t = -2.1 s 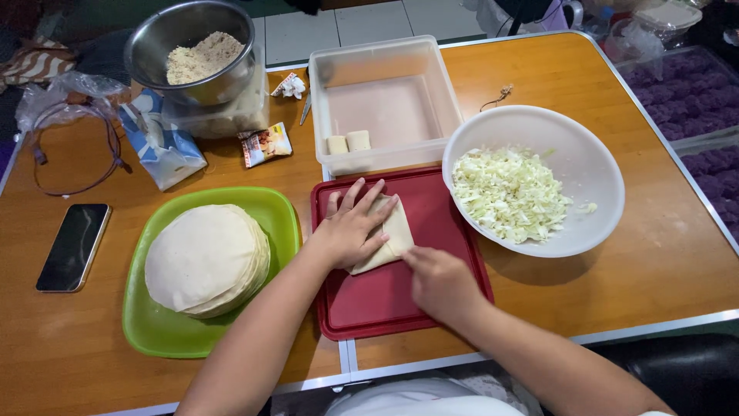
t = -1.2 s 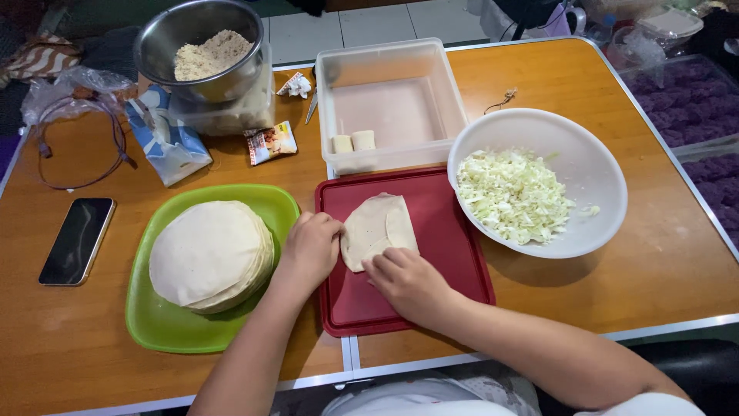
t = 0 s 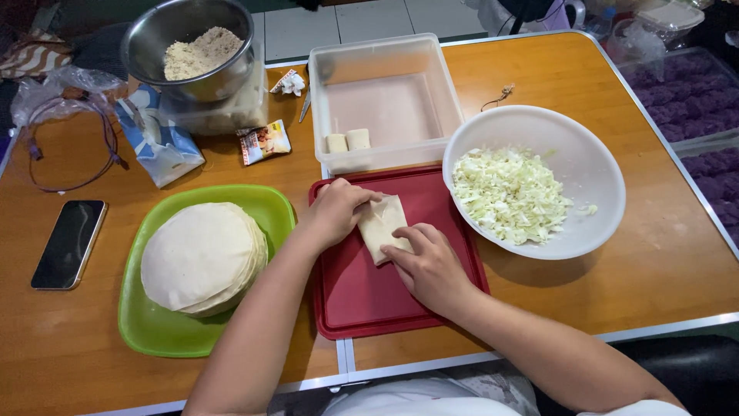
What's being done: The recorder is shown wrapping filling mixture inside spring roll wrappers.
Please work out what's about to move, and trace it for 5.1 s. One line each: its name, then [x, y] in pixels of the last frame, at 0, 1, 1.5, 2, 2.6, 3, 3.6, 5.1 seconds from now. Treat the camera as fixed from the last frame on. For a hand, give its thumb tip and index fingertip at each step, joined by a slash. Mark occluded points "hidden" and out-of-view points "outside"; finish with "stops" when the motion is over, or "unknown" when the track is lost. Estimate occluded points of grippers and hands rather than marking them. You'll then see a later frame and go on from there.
left hand: [363, 210]/[377, 200] [385, 213]/[393, 203] [385, 249]/[391, 217] [384, 252]/[385, 207] [385, 280]/[384, 243] [381, 260]/[373, 232] [372, 224]/[367, 223] [374, 226]/[371, 212]
right hand: [399, 266]/[386, 249] [398, 269]/[388, 251] [398, 270]/[388, 255] [415, 242]/[404, 216] [418, 259]/[398, 227] [401, 264]/[396, 240] [394, 219]/[394, 216] [396, 225]/[394, 214]

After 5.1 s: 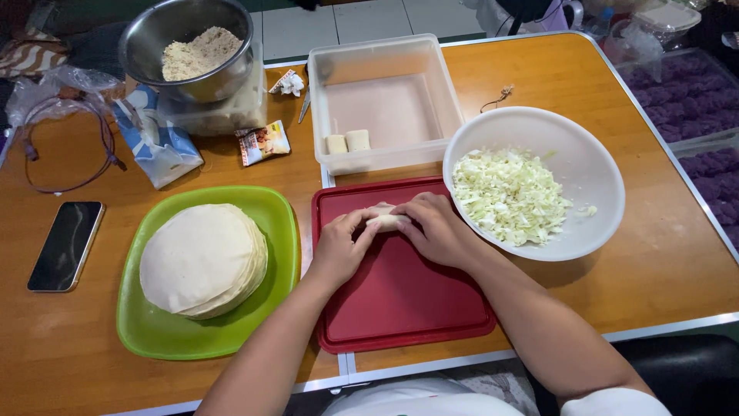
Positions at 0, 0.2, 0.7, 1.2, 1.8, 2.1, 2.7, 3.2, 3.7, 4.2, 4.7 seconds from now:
left hand: [379, 225]/[376, 212] [373, 219]/[372, 214] [367, 213]/[363, 214] [376, 237]/[366, 207] [386, 239]/[370, 192] [388, 249]/[388, 214] [381, 236]/[382, 207] [380, 238]/[382, 213] [376, 231]/[381, 214] [368, 214]/[379, 213] [377, 227]/[381, 209]
right hand: [401, 225]/[398, 214] [399, 221]/[398, 211] [390, 210]/[394, 196] [391, 231]/[383, 203] [404, 208]/[391, 212] [413, 208]/[394, 213] [401, 232]/[394, 211] [397, 234]/[391, 214] [396, 226]/[391, 217] [397, 220]/[383, 213] [400, 214]/[388, 199]

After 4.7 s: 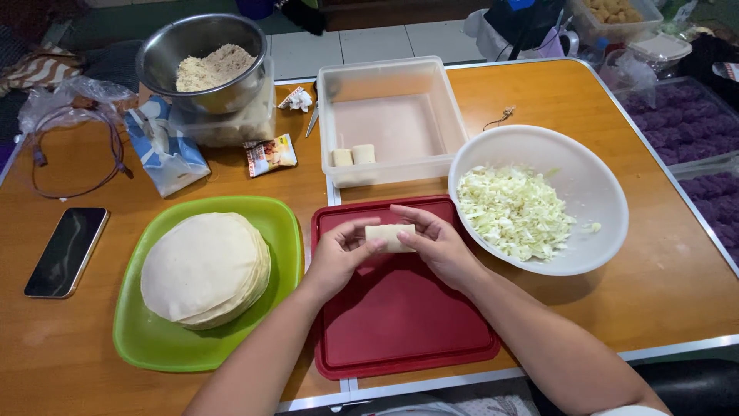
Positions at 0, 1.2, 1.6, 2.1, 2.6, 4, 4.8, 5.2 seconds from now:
filled spring roll: [390, 238] [371, 238] [375, 239] [376, 240] [380, 240] [310, 176] [376, 155] [376, 156]
left hand: [380, 244]/[383, 226] [375, 240]/[370, 222] [376, 238]/[367, 209] [374, 234]/[374, 224] [374, 230]/[373, 223] [333, 205]/[346, 203] stops
right hand: [403, 231]/[391, 217] [397, 241]/[392, 211] [398, 241]/[393, 220] [403, 235]/[393, 216] [405, 233]/[396, 222] [388, 157]/[388, 150] [395, 157]/[408, 156] [399, 162]/[410, 158]

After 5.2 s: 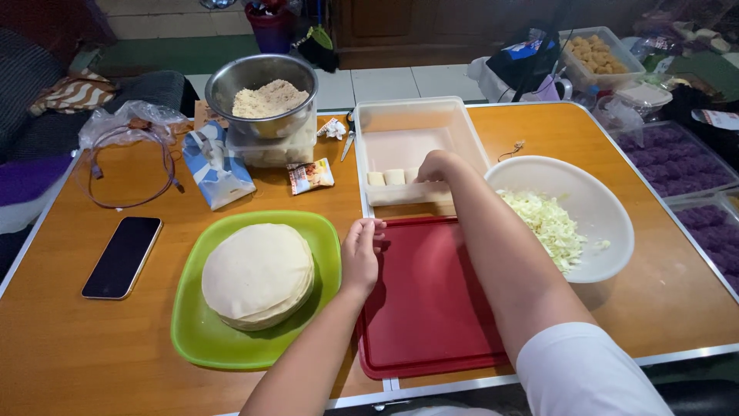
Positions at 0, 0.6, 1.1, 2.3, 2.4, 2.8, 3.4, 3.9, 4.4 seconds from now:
left hand: [369, 223]/[381, 225] [368, 225]/[381, 227] [368, 226]/[380, 227] [248, 312]/[251, 292] [246, 313]/[251, 293] [257, 307]/[250, 295] [262, 302]/[259, 292] [263, 302]/[253, 278] [244, 294]/[242, 285]
right hand: [418, 185]/[427, 182] [413, 182]/[415, 179] [411, 162]/[421, 164] [282, 299]/[279, 295] [283, 296]/[279, 293] [277, 290]/[277, 285] [276, 292]/[274, 285] [279, 284]/[279, 277] [277, 279]/[278, 271]

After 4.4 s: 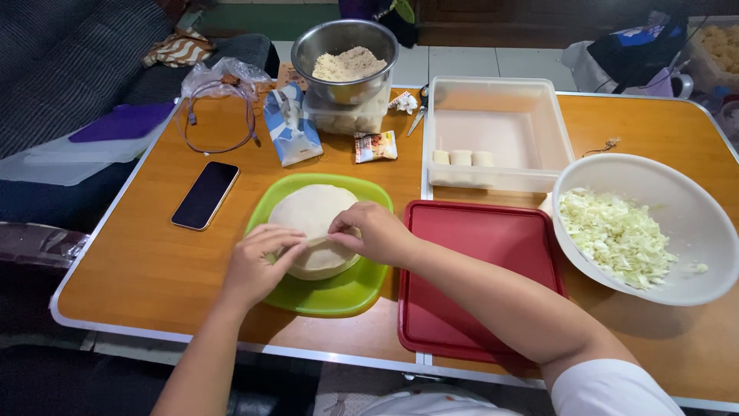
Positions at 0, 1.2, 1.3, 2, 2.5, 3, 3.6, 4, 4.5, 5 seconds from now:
round spring roll wrapper: [312, 216] [309, 212] [308, 211] [315, 193] [327, 159] [365, 127] [483, 269] [532, 290] [517, 260] [492, 238]
left hand: [302, 249]/[301, 240] [282, 229]/[278, 225] [283, 221]/[278, 218] [295, 169]/[294, 154] [317, 121]/[315, 106] [353, 102]/[350, 91] [443, 214]/[462, 224] [484, 269]/[510, 258] [467, 257]/[510, 232] [463, 273]/[481, 231]
right hand: [333, 240]/[335, 233] [323, 223]/[325, 216] [321, 217]/[324, 212] [331, 174]/[334, 178] [348, 134]/[348, 137] [395, 108]/[397, 107] [489, 242]/[485, 232] [499, 261]/[492, 247] [588, 226]/[493, 232] [536, 254]/[526, 235]

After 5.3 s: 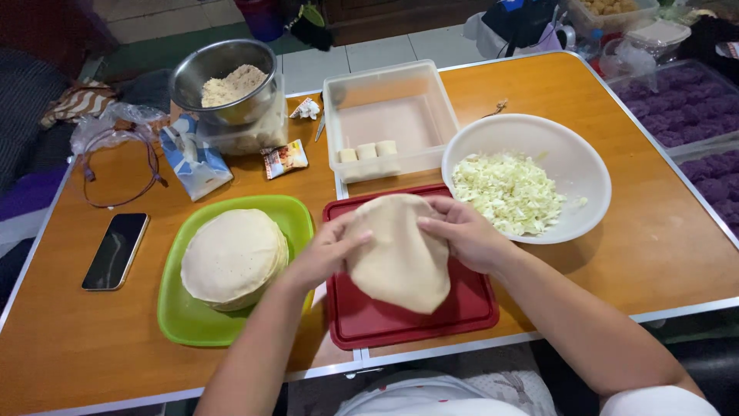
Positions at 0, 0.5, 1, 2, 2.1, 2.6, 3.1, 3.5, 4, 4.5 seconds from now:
left hand: [367, 235]/[378, 224] [361, 254]/[375, 228] [372, 231]/[371, 206] [393, 268]/[384, 221] [392, 273]/[382, 226] [393, 270]/[378, 223] [394, 278]/[384, 227] [398, 285]/[382, 226] [394, 273]/[390, 229] [391, 263]/[390, 236]
right hand: [420, 221]/[407, 209] [420, 249]/[407, 238] [418, 226]/[412, 217] [403, 252]/[407, 209] [403, 256]/[407, 211] [401, 264]/[400, 223] [401, 264]/[397, 224] [402, 261]/[398, 221] [492, 175]/[472, 157] [496, 188]/[500, 179]

